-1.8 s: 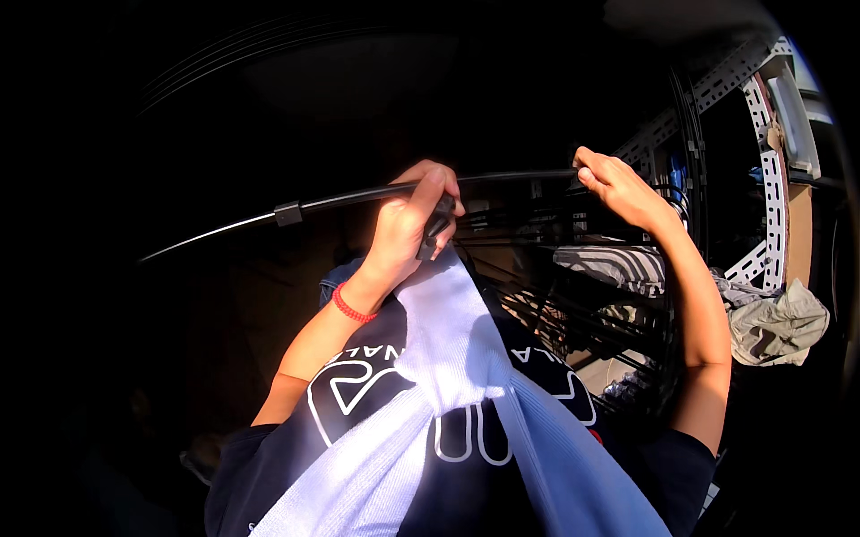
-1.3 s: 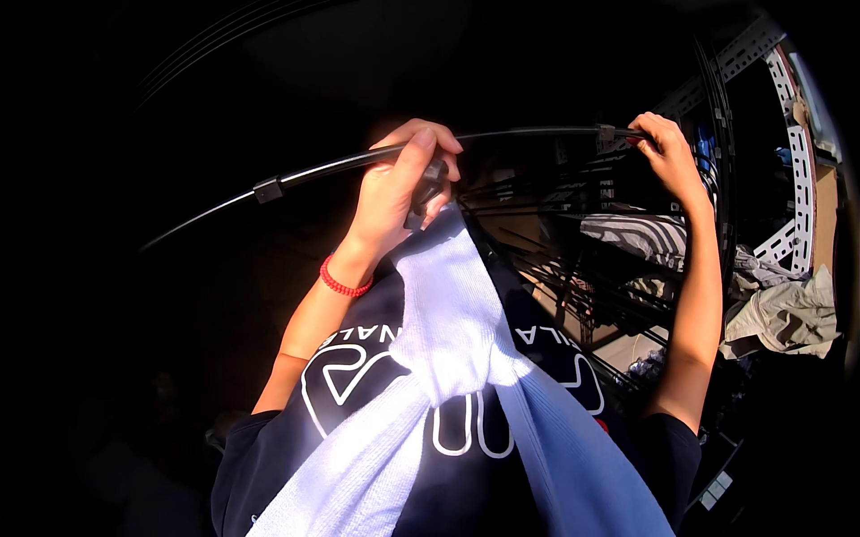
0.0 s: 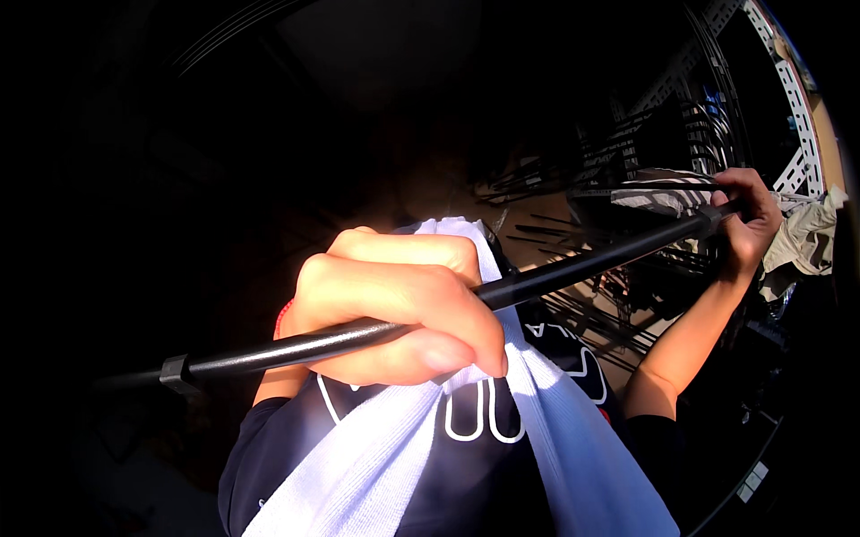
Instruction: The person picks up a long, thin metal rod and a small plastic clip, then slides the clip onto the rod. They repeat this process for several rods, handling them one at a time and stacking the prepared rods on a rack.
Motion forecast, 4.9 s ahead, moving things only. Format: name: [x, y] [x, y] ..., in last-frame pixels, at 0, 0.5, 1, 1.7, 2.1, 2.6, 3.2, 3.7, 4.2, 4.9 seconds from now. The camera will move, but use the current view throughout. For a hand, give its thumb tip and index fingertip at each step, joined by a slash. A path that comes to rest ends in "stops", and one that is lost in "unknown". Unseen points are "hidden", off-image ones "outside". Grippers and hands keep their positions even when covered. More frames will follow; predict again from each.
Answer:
bent black metal rod: [470, 298] [621, 330] [691, 294] [716, 295] [719, 278] [723, 266] hidden hidden hidden hidden
bent black metal rod: hidden hidden hidden hidden hidden hidden hidden hidden outside [426, 29]
handful of black plastic clips: hidden [657, 390] [701, 312] [714, 302] [715, 279] [710, 263] [610, 245] [500, 139] [405, 24] [434, 73]
small plastic clip: [177, 375] [386, 293] [676, 200] [714, 220] [719, 217] [721, 209] hidden hidden hidden hidden
small plastic clip: [709, 219] [716, 361] [708, 368] [718, 363] [717, 345] [720, 323] hidden hidden hidden hidden
small plastic clip: hidden hidden hidden hidden hidden hidden [629, 237] [539, 120] [510, 40] [425, 16]
left hand: [463, 362]/[490, 356] [692, 372]/[663, 373] [722, 307]/[712, 318] [733, 308]/[726, 313] [731, 287]/[725, 294] [724, 263]/[720, 270] [638, 221]/[633, 237] [512, 97]/[522, 107] outside/[400, 0] [406, 25]/[420, 31]
right hand: [712, 194]/[721, 180] [704, 357]/[711, 350] [692, 382]/[697, 378] [705, 376]/[708, 369] [706, 362]/[708, 359] [715, 345]/[722, 343] [626, 237]/[633, 233] [544, 121]/[551, 123] [512, 45]/[504, 34] [428, 18]/[427, 11]

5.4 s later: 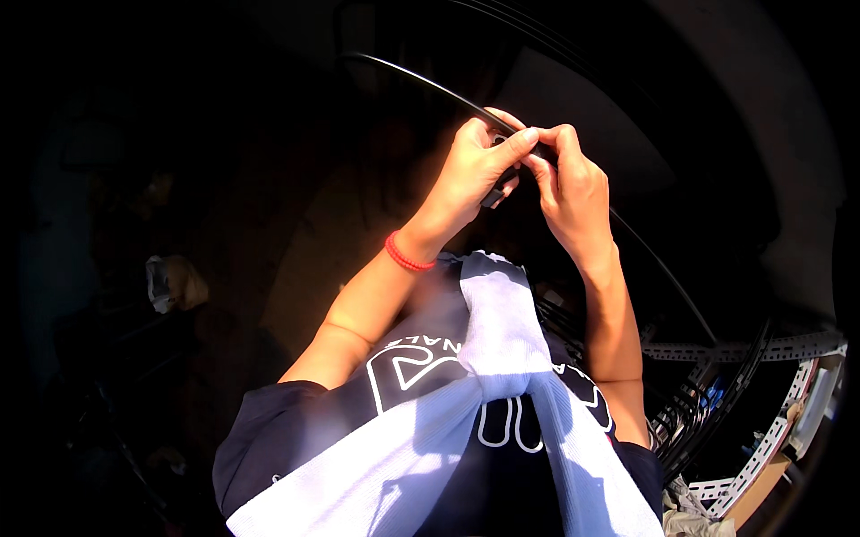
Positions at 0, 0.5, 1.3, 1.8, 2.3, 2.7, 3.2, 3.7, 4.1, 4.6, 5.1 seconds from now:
bent black metal rod: [537, 148] [546, 156] [555, 158] [559, 156] [600, 203] [576, 207] [581, 202] [576, 209] [588, 220] [602, 235] [619, 233]
handful of black plastic clips: [499, 188] [511, 197] [521, 190] [513, 190] [570, 232] [563, 248] [574, 248] [598, 280] [607, 284] [608, 289] [603, 276]
small plastic clip: [540, 146] [546, 157] [549, 154] [549, 148] [529, 146] [492, 146] [493, 141] [474, 138] [486, 140] [502, 147] [492, 130]
small plastic clip: hidden hidden hidden hidden hidden [585, 241] [636, 233] [651, 264] [650, 269] [648, 275] [646, 262]
left hand: [533, 127]/[529, 138] [544, 142]/[535, 151] [552, 137]/[552, 155] [548, 138]/[536, 146] [586, 180]/[605, 222] [599, 178]/[597, 235] [615, 199]/[623, 224] [646, 263]/[646, 259] [653, 261]/[642, 267] [645, 266]/[632, 269] [649, 253]/[631, 263]
right hand: [527, 152]/[541, 141] [537, 145]/[558, 188] [546, 142]/[570, 175] [552, 151]/[574, 185] [612, 238]/[608, 211] [581, 252]/[591, 230] [639, 236]/[642, 227] [654, 267]/[654, 270] [654, 271]/[650, 270] [650, 270]/[637, 283] [637, 243]/[624, 253]

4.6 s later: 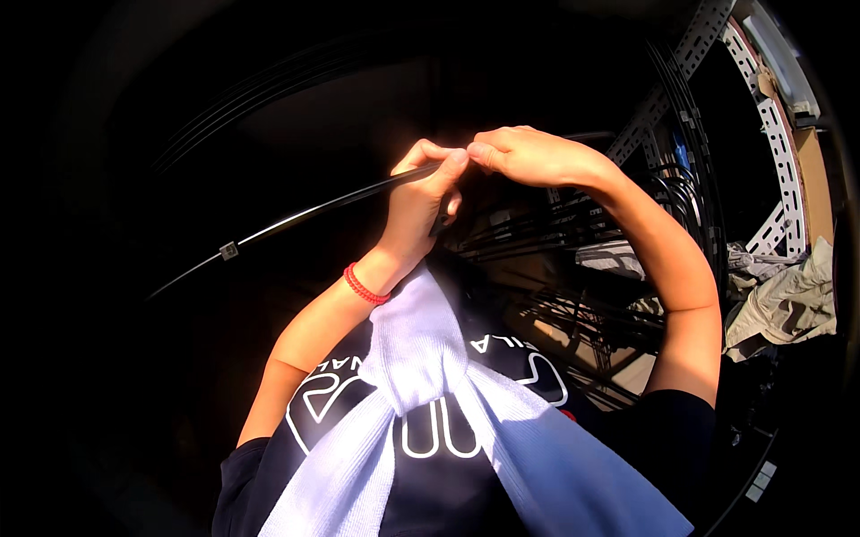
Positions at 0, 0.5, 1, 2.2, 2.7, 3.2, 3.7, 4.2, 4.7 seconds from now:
bent black metal rod: [383, 185] [391, 166] [340, 178] [338, 313] [372, 399] [372, 315] [522, 297] [633, 293] [659, 261]
handful of black plastic clips: [442, 215] [423, 213] [420, 200] hidden hidden hidden hidden [615, 326] [609, 270]
small plastic clip: [228, 251] [215, 248] [202, 245] [205, 360] [263, 433] [78, 264] [410, 168] [598, 201] [630, 173]
small plastic clip: [470, 153] [453, 147] [436, 142] [482, 273] [488, 377] [598, 307] [604, 390] [656, 365] [674, 330]
left hand: [448, 156]/[444, 171] [433, 144]/[436, 168] [424, 144]/[404, 164] [368, 335]/[381, 285] [354, 457]/[373, 416] [405, 402]/[431, 362] [574, 356]/[571, 362] [657, 332]/[654, 334] [644, 256]/[645, 258]
right hand: [459, 151]/[475, 168] [425, 145]/[438, 159] [434, 140]/[459, 151] [553, 252]/[554, 231] [569, 366]/[585, 308] [660, 325]/[663, 281] [613, 416]/[620, 403] [655, 386]/[657, 387] [674, 362]/[676, 361]

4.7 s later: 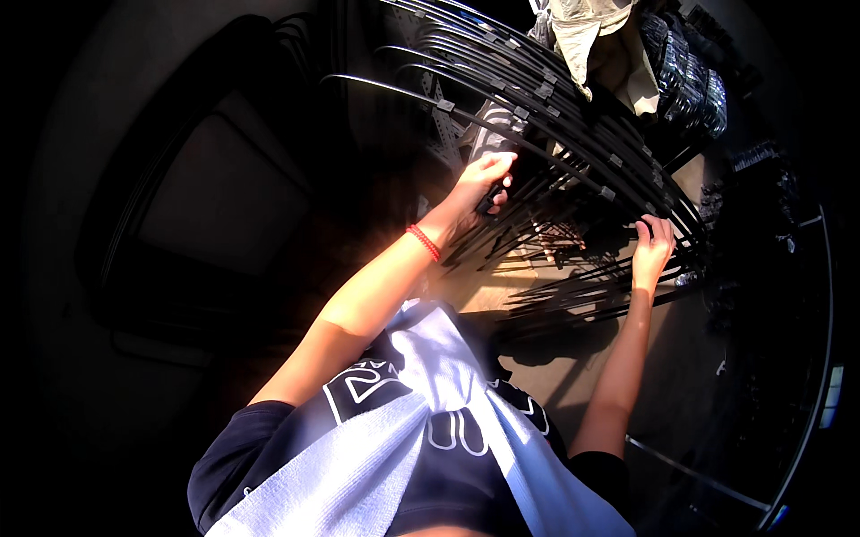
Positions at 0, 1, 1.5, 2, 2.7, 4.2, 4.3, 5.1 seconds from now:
bent black metal rod: hidden hidden hidden [127, 221] [134, 223] [124, 249] stops
handful of black plastic clips: [490, 196] [338, 246] [163, 251] [133, 252] [132, 264] stops
small plastic clip: hidden [322, 238] [196, 235] [158, 221] [135, 205] [127, 246] stops
left hand: [509, 158]/[517, 159] [339, 200]/[343, 208] [144, 230]/[155, 226] [114, 234]/[126, 241] [117, 248]/[123, 257] [115, 250]/[125, 255] [114, 249]/[124, 254] [116, 245]/[125, 248]
right hand: [640, 221]/[644, 219] [326, 244]/[319, 230] [199, 240]/[190, 235] [160, 223]/[158, 220] [138, 211]/[131, 204] [124, 247]/[138, 234] stops

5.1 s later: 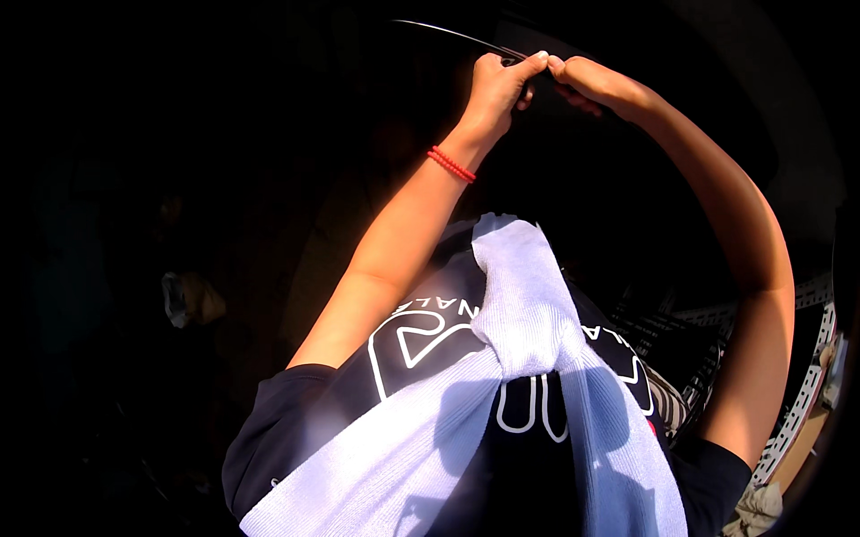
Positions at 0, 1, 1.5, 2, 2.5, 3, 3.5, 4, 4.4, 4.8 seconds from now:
bent black metal rod: [548, 67] [548, 69] [546, 67] [577, 97] [605, 134] [570, 158] [552, 147] [561, 129] [562, 129] [547, 149]
handful of black plastic clips: [521, 95] [515, 95] [501, 105] hidden hidden hidden hidden hidden hidden hidden
small plastic clip: [548, 66] [539, 65] [530, 60] [516, 63] [477, 64] [453, 108] [428, 94] [442, 72] [443, 76] [390, 74]
small plastic clip: hidden hidden [508, 103] [615, 93] [695, 195] [662, 207] [653, 205] [655, 188] [659, 194] [680, 230]
left hand: [547, 57]/[544, 75] [525, 40]/[534, 58] [486, 33]/[530, 54] [488, 39]/[518, 62] [662, 182]/[654, 184] [657, 203]/[640, 205] [655, 195]/[636, 197] [656, 183]/[639, 184] [619, 150]/[606, 153] [507, 122]/[524, 122]
right hand: [546, 59]/[571, 97] [543, 55]/[559, 88] [512, 120]/[509, 89] [609, 105]/[613, 71] [682, 195]/[697, 191] [660, 210]/[659, 202] [655, 200]/[652, 222] [656, 181]/[657, 213] [662, 202]/[668, 215] [703, 272]/[709, 262]

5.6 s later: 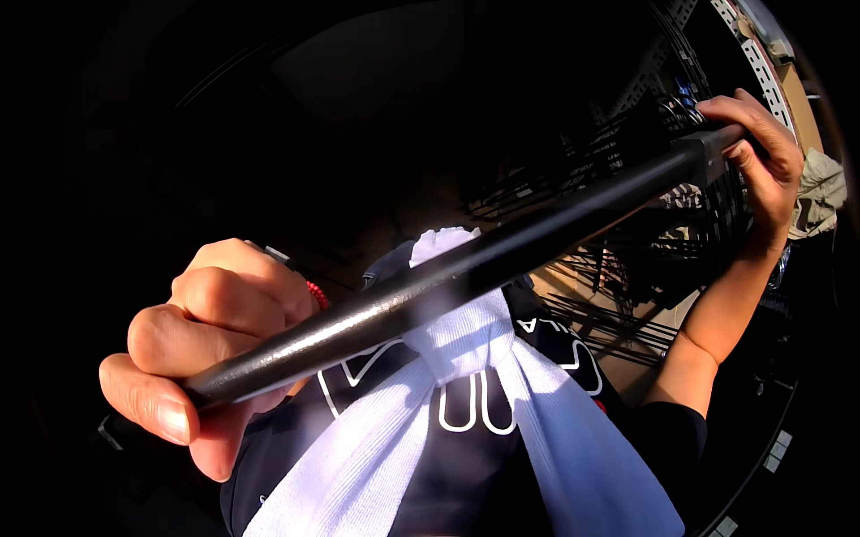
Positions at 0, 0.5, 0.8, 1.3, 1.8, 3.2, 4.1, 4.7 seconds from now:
bent black metal rod: [376, 313] [396, 257] [464, 258] [591, 264] [653, 213] [661, 233] hidden hidden
small plastic clip: [107, 432] [170, 276] [262, 152] [550, 162] [619, 128] hidden hidden hidden
small plastic clip: [703, 156] [607, 265] [619, 341] [622, 364] [673, 286] [667, 302] hidden hidden
black plastic clips: hidden hidden hidden hidden hidden hidden [582, 185] [376, 107]
left hand: [238, 490]/[199, 430] [214, 322]/[233, 266] [390, 256]/[420, 208] [596, 251]/[597, 252] [648, 189]/[647, 195] [655, 208]/[657, 213] [596, 148]/[608, 192] [382, 68]/[407, 91]
right hand: [721, 149]/[709, 103] [668, 278]/[676, 227] [640, 370]/[652, 345] [618, 399]/[624, 395] [673, 330]/[679, 331] [664, 347]/[670, 342] [629, 253]/[634, 239] [390, 105]/[381, 95]

